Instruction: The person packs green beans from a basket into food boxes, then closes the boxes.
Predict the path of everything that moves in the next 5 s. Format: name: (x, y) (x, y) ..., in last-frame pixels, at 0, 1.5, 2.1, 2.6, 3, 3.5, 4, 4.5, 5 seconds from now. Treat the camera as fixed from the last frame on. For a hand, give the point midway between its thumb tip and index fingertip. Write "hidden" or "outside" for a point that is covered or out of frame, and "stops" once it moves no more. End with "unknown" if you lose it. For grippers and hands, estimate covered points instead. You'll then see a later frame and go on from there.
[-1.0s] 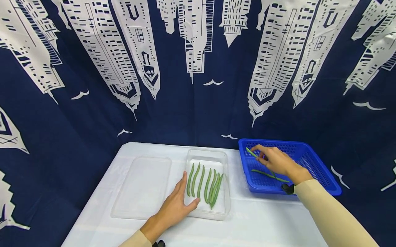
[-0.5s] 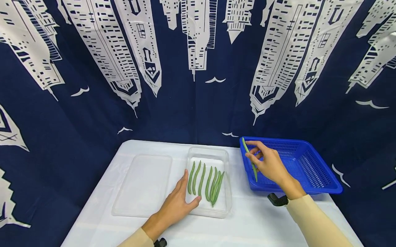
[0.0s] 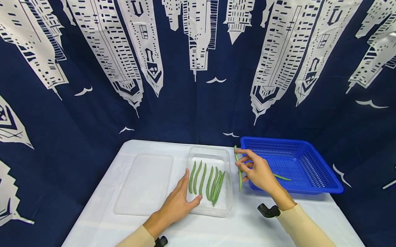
green bean: (239, 168) (210, 175) (209, 179) (209, 184) stops
right hand: (239, 158) (212, 165) (212, 167) (215, 168) (222, 165) (244, 162) (263, 163) (269, 166) (272, 170)

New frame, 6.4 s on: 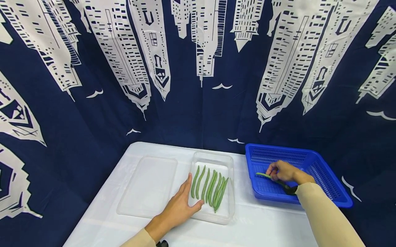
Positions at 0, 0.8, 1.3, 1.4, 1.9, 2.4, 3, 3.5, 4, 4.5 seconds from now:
green bean: (273, 178) (271, 174) (266, 170) (262, 170) (243, 177) (230, 180) (214, 181) (209, 182) (206, 183) (203, 185)
right hand: (276, 178) (271, 170) (264, 164) (262, 163) (244, 167) (231, 171) (215, 171) (210, 168) (210, 169) (209, 171)

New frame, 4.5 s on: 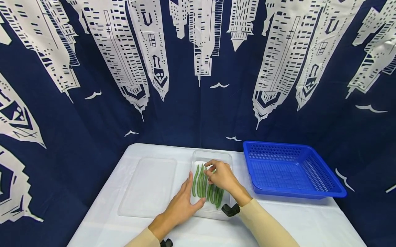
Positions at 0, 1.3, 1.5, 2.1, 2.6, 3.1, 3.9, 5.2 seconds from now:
translucent plastic box lid: (150, 186) (150, 186) (150, 186) (151, 187) (152, 184) (155, 169) (171, 146) (204, 158)
left hand: (202, 185) (151, 172) (148, 173) (148, 177) (147, 173) (141, 160) (152, 145) (187, 162)
right hand: (209, 169) (171, 180) (169, 181) (165, 190) (167, 183) (178, 168) (202, 152) (237, 165)

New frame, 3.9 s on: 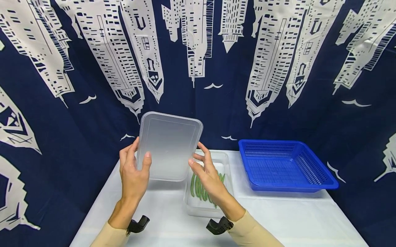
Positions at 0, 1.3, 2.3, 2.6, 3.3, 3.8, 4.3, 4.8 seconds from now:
translucent plastic box lid: (168, 146) (200, 157) (207, 172) (207, 176) stops
left hand: (148, 146) (184, 162) (196, 185) (195, 188) (196, 189) (198, 189) (198, 190) (199, 175)
right hand: (198, 151) (233, 162) (227, 177) (226, 181) (231, 185) (235, 186) (236, 188) (233, 178)

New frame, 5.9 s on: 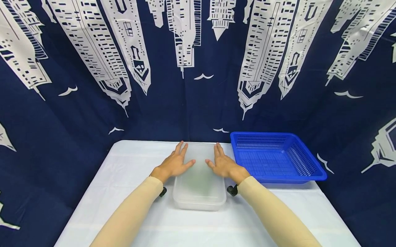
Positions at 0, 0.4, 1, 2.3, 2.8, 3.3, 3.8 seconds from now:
left hand: (195, 152) (195, 152) (196, 151) (197, 170) stops
right hand: (215, 152) (214, 152) (215, 154) (217, 170) stops

